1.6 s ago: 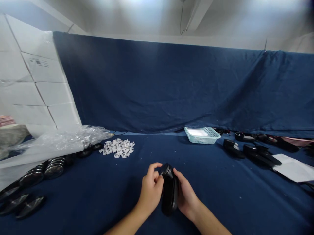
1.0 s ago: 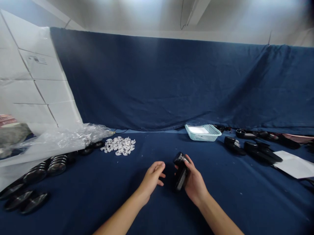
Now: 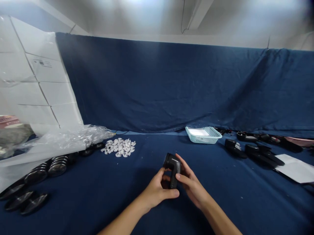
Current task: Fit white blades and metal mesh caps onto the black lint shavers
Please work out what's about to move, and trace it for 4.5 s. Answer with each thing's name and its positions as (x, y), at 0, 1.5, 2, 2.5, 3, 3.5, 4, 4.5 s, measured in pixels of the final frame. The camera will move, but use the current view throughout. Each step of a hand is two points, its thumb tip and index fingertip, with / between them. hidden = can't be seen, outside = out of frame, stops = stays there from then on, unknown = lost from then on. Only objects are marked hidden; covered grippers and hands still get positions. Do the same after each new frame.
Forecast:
black lint shaver with metal mesh cap: (173, 170) (171, 173) (170, 175) (171, 179) (171, 178) (168, 174) stops
left hand: (179, 195)/(174, 170) (176, 196)/(173, 170) (178, 196)/(172, 172) (179, 197)/(173, 171) (174, 190)/(171, 170) (172, 182)/(168, 166) (172, 178)/(166, 166) (173, 179)/(167, 167)
right hand: (177, 175)/(176, 155) (180, 175)/(175, 157) (180, 179)/(174, 158) (180, 179)/(175, 159) (181, 181)/(174, 161) (176, 186)/(176, 160) (172, 189)/(173, 160) (174, 184)/(173, 161)

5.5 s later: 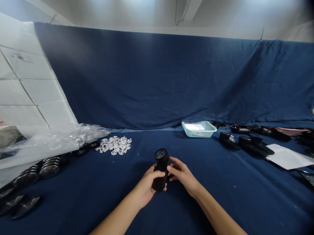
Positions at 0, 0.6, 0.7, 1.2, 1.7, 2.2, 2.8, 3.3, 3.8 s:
left hand: (165, 173)/(165, 166) (163, 172)/(163, 165) (163, 171)/(164, 164) (161, 169)/(162, 163) (161, 169)/(160, 164) (160, 168)/(160, 165) (162, 169)/(163, 165) (163, 170)/(164, 166) (167, 177)/(163, 159)
right hand: (168, 167)/(168, 158) (162, 189)/(168, 154) (162, 189)/(167, 154) (163, 176)/(167, 155) (162, 179)/(165, 162) (161, 180)/(163, 166) (166, 178)/(166, 164) (165, 177)/(167, 164) (178, 164)/(174, 162)

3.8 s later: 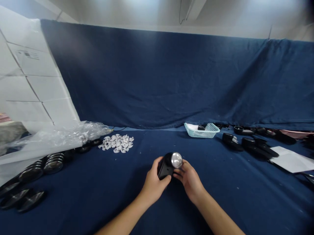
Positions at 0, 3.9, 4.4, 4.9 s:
black lint shaver with open head: hidden (171, 164) (168, 167) (162, 172)

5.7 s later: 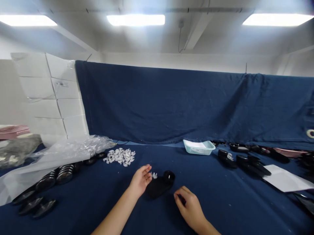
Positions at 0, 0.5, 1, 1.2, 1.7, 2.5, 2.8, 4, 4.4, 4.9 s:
black lint shaver with open head: (161, 185) (161, 182) (157, 191) (156, 189) stops
round white blade: (154, 176) (152, 177) (152, 177) (150, 168) (162, 180) (166, 182) (164, 182) (166, 180) (167, 180) (168, 183)
left hand: (148, 167)/(149, 167) (149, 175)/(151, 174) (148, 176)/(151, 178) (147, 171)/(149, 172) (157, 181)/(157, 181) (162, 180)/(161, 185) (161, 178)/(162, 183) (162, 179)/(164, 180) (162, 179)/(164, 181) (163, 180)/(165, 182)
right hand: (177, 195)/(175, 200) (170, 179)/(173, 170) (162, 191)/(161, 176) (163, 187)/(163, 175) (170, 184)/(167, 178) (170, 182)/(170, 185) (170, 183)/(169, 184) (169, 184)/(169, 182) (169, 183)/(170, 182) (167, 184)/(167, 180)

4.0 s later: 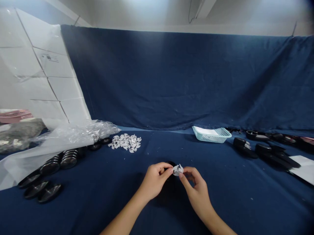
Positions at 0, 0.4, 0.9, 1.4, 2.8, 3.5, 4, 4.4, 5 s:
right hand: (181, 175)/(181, 172) (182, 174)/(182, 172) (179, 175)/(179, 170) (180, 176)/(180, 171) (181, 176)/(181, 165) stops

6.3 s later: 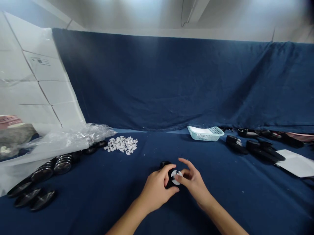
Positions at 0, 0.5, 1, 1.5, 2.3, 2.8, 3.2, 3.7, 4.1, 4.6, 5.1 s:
black lint shaver with open head: (169, 182) (165, 178) (163, 186) (160, 191) (160, 194) stops
round white blade: (177, 177) (171, 170) (165, 165) (163, 167) (164, 172) (164, 172) (163, 171) (164, 171) (167, 173) stops
left hand: (177, 190)/(176, 168) (171, 180)/(171, 165) (167, 172)/(165, 160) (165, 170)/(163, 163) (166, 177)/(165, 169) (166, 177)/(165, 168) (165, 176)/(165, 167) (166, 174)/(166, 164) (167, 171)/(167, 169) (166, 170)/(167, 169) (163, 171)/(168, 170)
right hand: (176, 175)/(179, 160) (182, 168)/(180, 158) (169, 183)/(171, 161) (167, 190)/(168, 164) (167, 193)/(167, 165) (167, 192)/(167, 171) (167, 193)/(167, 171) (168, 193)/(167, 172) (167, 193)/(167, 171) (167, 192)/(167, 172) (167, 192)/(166, 174)

